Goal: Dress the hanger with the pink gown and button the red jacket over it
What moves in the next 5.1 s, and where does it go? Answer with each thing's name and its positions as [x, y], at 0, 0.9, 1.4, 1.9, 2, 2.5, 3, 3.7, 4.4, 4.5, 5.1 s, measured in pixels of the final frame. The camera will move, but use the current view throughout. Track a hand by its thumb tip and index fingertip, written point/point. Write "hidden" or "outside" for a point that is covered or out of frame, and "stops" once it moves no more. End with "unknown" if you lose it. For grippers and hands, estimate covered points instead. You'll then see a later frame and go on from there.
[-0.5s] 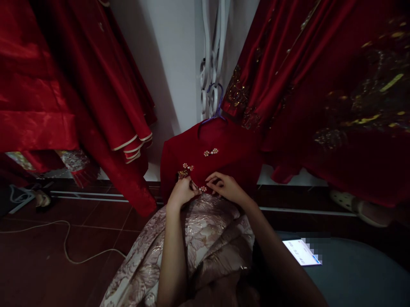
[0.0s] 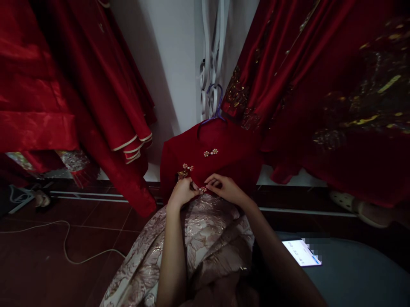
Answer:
red jacket with gold clasps: [215, 159] [213, 159] [213, 161] [213, 161] [214, 161] [221, 160] [222, 165] [218, 153] [178, 183] stops
pink brocade gown: [199, 243] [199, 243] [199, 243] [199, 243] [199, 243] [199, 243] [199, 243] [199, 243] [203, 227] [203, 225] [205, 228]
left hand: [201, 193]/[198, 189] [201, 181]/[197, 175] [190, 171]/[192, 170] [197, 166]/[200, 173] [204, 160]/[205, 163] [215, 155]/[215, 154] [204, 148]/[205, 141] [168, 161]/[171, 159] [177, 140]/[177, 144] [171, 146]/[172, 153] [220, 167]/[217, 168]
right hand: [208, 188]/[206, 184] [211, 193]/[209, 191] [215, 197]/[212, 195] [219, 201]/[217, 198] [224, 203]/[222, 201] [229, 200]/[225, 197] [215, 136]/[223, 132] [255, 131]/[261, 147] [271, 136]/[269, 136] [279, 144]/[277, 144] [258, 148]/[255, 147]

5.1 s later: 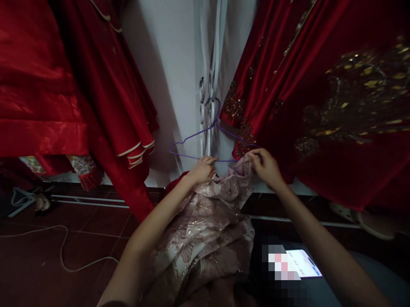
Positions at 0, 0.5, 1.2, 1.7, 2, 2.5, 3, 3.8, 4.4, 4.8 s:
red jacket with gold clasps: [176, 185] [176, 185] [176, 185] [176, 185] [176, 185] [176, 185] [174, 187] [164, 175] [184, 170] [183, 174]
purple wire hanger: [216, 126] [216, 126] [216, 126] [216, 126] [216, 126] [216, 126] [216, 126] [220, 119] [216, 125] [216, 125]
left hand: [217, 174]/[214, 175] [221, 178]/[219, 178] [215, 164]/[218, 166] [163, 159]/[165, 159] [162, 158]/[166, 159] [173, 149]/[175, 150] [171, 165]/[171, 161] [173, 135]/[172, 137] [192, 129]/[191, 130] [195, 141]/[195, 137]
right hand: [253, 156]/[250, 156] [280, 157]/[278, 157] [251, 141]/[247, 140] [248, 142]/[249, 141] [248, 141]/[250, 140] [247, 142]/[249, 142] [245, 142]/[247, 143] [253, 146]/[254, 144] [245, 147]/[246, 148] [242, 140]/[248, 145]

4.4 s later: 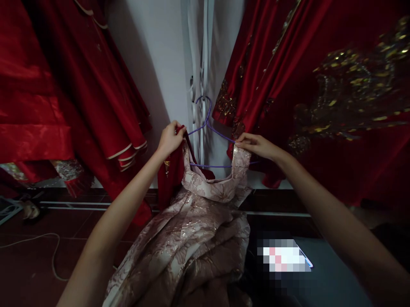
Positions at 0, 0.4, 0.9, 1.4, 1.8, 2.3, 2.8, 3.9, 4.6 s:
red jacket with gold clasps: [170, 175] [172, 177] [165, 172] [159, 172] [169, 173] [183, 165] [186, 160] [205, 167] [209, 163]
pink brocade gown: [194, 232] [195, 232] [192, 230] [196, 247] stops
left hand: [184, 129]/[183, 130] [187, 141]/[187, 137] [182, 138]/[179, 144] [189, 132]/[191, 136] [187, 136]/[185, 135] [186, 141]/[182, 140] [184, 142]/[182, 140] [194, 157]/[192, 151] [202, 157]/[191, 154]
right hand: [237, 146]/[238, 147] [234, 139]/[240, 144] [208, 157]/[208, 161] unknown

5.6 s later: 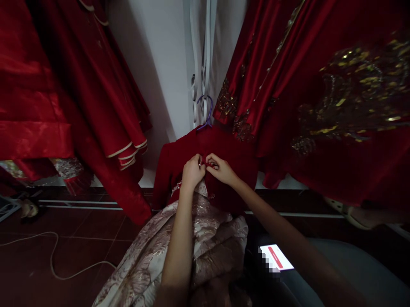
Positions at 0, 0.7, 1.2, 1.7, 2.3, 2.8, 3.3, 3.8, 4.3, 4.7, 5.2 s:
left hand: [202, 166]/[204, 162] [202, 169]/[201, 167] [206, 173]/[207, 170] [207, 172]/[208, 172] [203, 170]/[210, 167] [199, 172]/[205, 170] [178, 175]/[178, 173] unknown
right hand: [207, 168]/[206, 164] [211, 170]/[209, 163] [210, 167]/[208, 164] [210, 169]/[207, 162] [209, 183]/[213, 159] [226, 183]/[226, 175] [207, 191]/[205, 176] [195, 177]/[191, 160] [194, 174]/[192, 161] stops

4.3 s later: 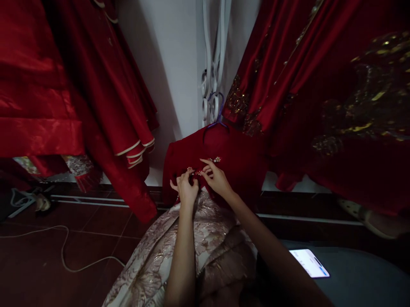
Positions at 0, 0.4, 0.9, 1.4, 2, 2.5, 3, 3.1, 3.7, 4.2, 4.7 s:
left hand: [195, 180]/[195, 172] [194, 179]/[193, 172] [196, 181]/[194, 172] [193, 176]/[193, 172] [191, 175]/[192, 174] [188, 181]/[192, 178] [187, 189]/[184, 175] [188, 190]/[185, 174] [188, 190]/[185, 177] [204, 195]/[202, 185] [205, 196]/[202, 184]
right hand: [203, 174]/[201, 161] [202, 174]/[199, 162] [202, 175]/[199, 163] [197, 174]/[194, 164] [197, 173]/[194, 166] [216, 187]/[211, 187] [210, 199]/[208, 195] [210, 200]/[208, 195] [213, 200]/[213, 195] [212, 193]/[212, 190] [215, 200]/[213, 196]

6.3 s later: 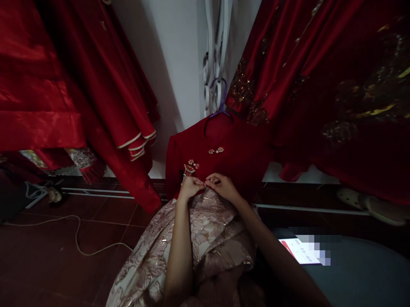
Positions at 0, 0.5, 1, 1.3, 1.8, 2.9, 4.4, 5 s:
left hand: [207, 188]/[205, 186] [207, 189]/[204, 189] [209, 192]/[202, 186] [209, 189]/[203, 188] [207, 189]/[203, 188] [208, 191]/[202, 188] [208, 183]/[202, 180] [195, 167]/[195, 165]
right hand: [208, 183]/[207, 181] [208, 185]/[206, 183] [215, 190]/[212, 181] [213, 186]/[210, 182] [208, 184]/[207, 183] [210, 181]/[209, 184] [210, 181]/[209, 184] [210, 181]/[211, 189]

